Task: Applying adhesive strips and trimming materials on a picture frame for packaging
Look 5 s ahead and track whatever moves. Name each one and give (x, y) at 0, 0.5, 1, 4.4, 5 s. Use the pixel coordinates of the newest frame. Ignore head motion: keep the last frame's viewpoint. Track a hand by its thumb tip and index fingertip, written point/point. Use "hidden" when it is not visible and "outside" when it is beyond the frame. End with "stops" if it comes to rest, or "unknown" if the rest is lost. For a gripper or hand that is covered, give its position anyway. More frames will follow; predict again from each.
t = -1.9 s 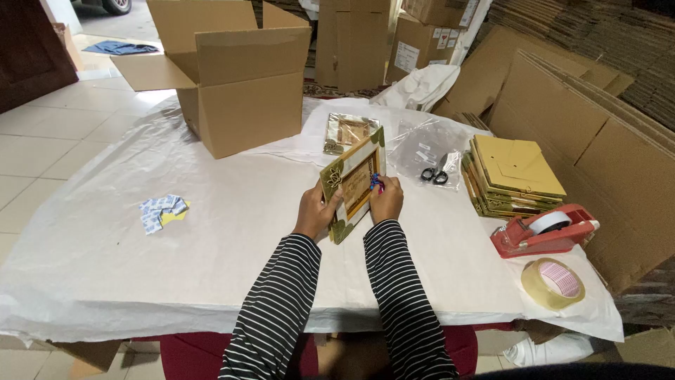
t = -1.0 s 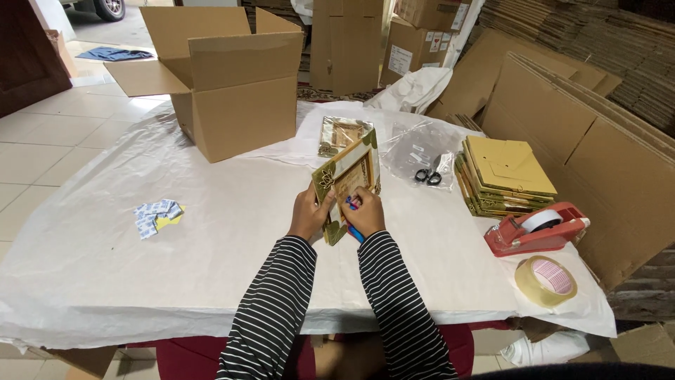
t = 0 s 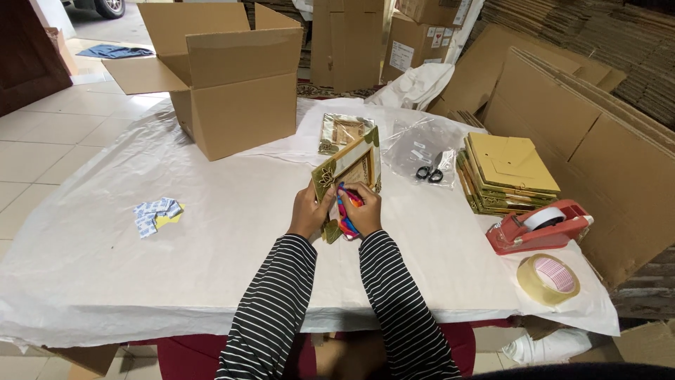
white picture frame with green corners: (347, 183) (346, 184) (346, 184) (361, 184) (351, 179)
small multicolored cloth: (347, 210) (346, 195) (364, 173) (366, 221) (366, 221)
left hand: (332, 187)/(328, 183) (332, 188)/(328, 185) (328, 187)/(327, 184) (328, 198)/(325, 182) (330, 185)/(319, 173)
right hand: (341, 190)/(343, 188) (344, 181)/(346, 177) (362, 165)/(365, 162) unknown

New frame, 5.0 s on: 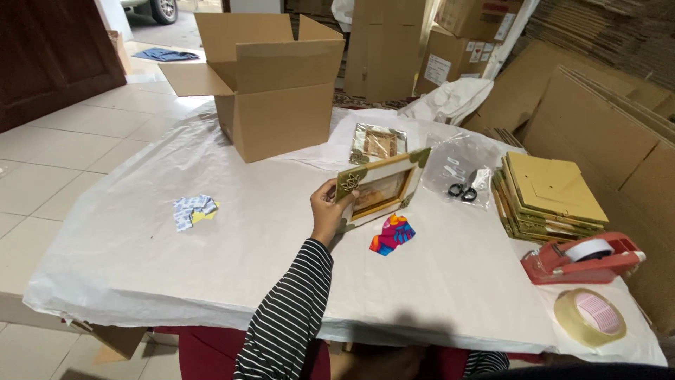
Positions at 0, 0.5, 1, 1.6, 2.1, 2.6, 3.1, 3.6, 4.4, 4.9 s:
small multicolored cloth: (392, 234) (392, 234) (392, 234) (374, 224) (334, 164) (409, 163) (354, 173) (399, 167) (418, 173) (384, 185)
left hand: (359, 194)/(348, 181) (358, 193)/(349, 180) (355, 186)/(350, 173) (352, 189)/(343, 173) (344, 192)/(337, 175) (354, 189)/(340, 174) stops

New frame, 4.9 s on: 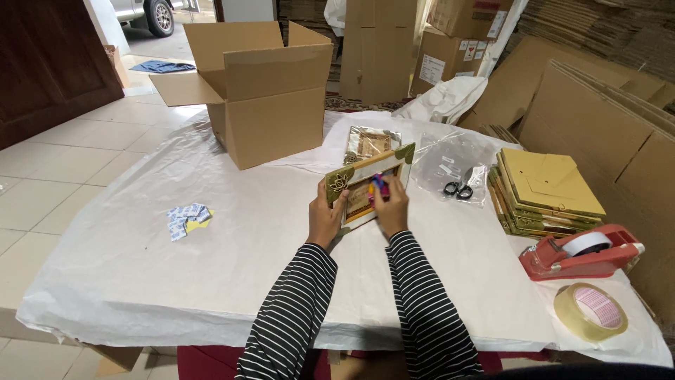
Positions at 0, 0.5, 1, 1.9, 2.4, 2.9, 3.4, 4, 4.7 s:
small multicolored cloth: (379, 188) (358, 207) (368, 193) (366, 209) (420, 189) (413, 183) (408, 197) (406, 194) (374, 191)
right hand: (372, 186)/(376, 182) (354, 204)/(359, 198) (364, 193)/(366, 186) (361, 215)/(362, 208) (414, 192)/(417, 185) (408, 189)/(411, 183) (400, 204)/(403, 200) (398, 199)/(401, 193) (370, 198)/(371, 188)

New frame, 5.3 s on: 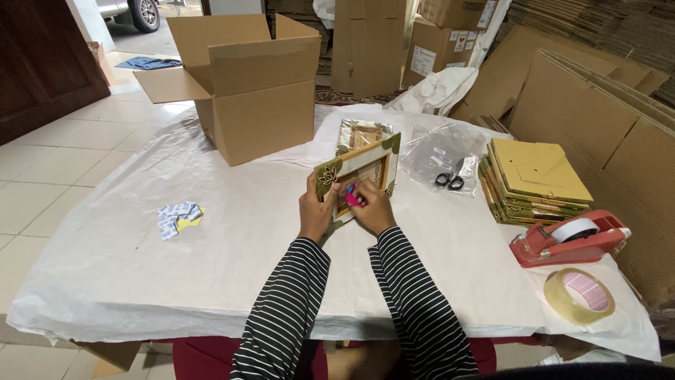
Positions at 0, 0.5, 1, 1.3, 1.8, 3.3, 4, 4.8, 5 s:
small multicolored cloth: (353, 196) (345, 198) (348, 190) (347, 196) (336, 202) (339, 198) (377, 198) (374, 189) (396, 178)
left hand: (339, 185)/(324, 171) (340, 186)/(324, 171) (350, 192)/(325, 172) (349, 193)/(324, 171) (332, 191)/(324, 170) (321, 195)/(321, 173) (335, 194)/(331, 182) (345, 196)/(341, 185) (347, 197)/(342, 187)
right hand: (348, 202)/(354, 196) (340, 203)/(344, 198) (346, 194)/(347, 191) (343, 203)/(343, 200) (335, 211)/(335, 200) (343, 213)/(339, 195) (374, 206)/(379, 192) (382, 198)/(367, 171) (403, 187)/(398, 164)

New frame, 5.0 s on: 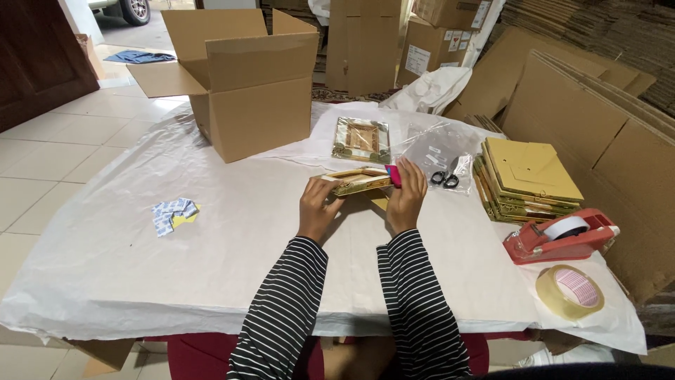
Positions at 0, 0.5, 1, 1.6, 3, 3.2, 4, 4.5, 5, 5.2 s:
small multicolored cloth: (393, 175) (346, 193) (406, 173) (355, 189) (384, 180) (350, 194) (422, 178) (377, 195) (379, 201) (390, 204)
left hand: (344, 194)/(340, 183) (342, 190)/(338, 186) (341, 192)/(337, 182) (342, 191)/(338, 182) (342, 193)/(338, 182) (339, 194)/(337, 186) (340, 190)/(333, 180) (329, 186)/(314, 170) stops
right hand: (399, 184)/(395, 161) (353, 201)/(335, 180) (406, 184)/(405, 163) (360, 196)/(349, 174) (383, 190)/(378, 168) (350, 199)/(342, 176) (418, 178)/(416, 181) (366, 199)/(365, 192) (382, 188)/(371, 199) (392, 191)/(389, 197)

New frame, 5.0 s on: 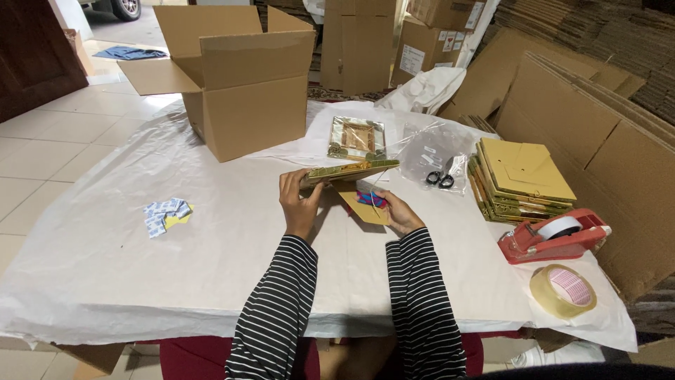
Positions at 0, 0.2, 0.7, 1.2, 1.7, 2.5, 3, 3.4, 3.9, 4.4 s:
small multicolored cloth: (371, 199) (382, 202) (376, 196) (377, 190) (409, 180) (356, 196) (360, 193) (379, 197) (374, 190) (370, 191)
left hand: (321, 181)/(309, 170) (320, 181)/(309, 170) (321, 181)/(309, 170) (321, 181)/(310, 170) (323, 182)/(311, 171) (335, 187)/(324, 177) (338, 190)/(332, 182) (341, 196)/(339, 187) (342, 192)/(336, 189) (344, 196)/(334, 181)
right hand: (374, 187)/(363, 197) (385, 189)/(382, 195) (384, 185)/(368, 184) (387, 189)/(378, 184) (421, 172)/(415, 170) (341, 208)/(353, 200) (354, 199)/(359, 208) (380, 194)/(382, 182) (359, 195)/(380, 177) (362, 204)/(381, 168)

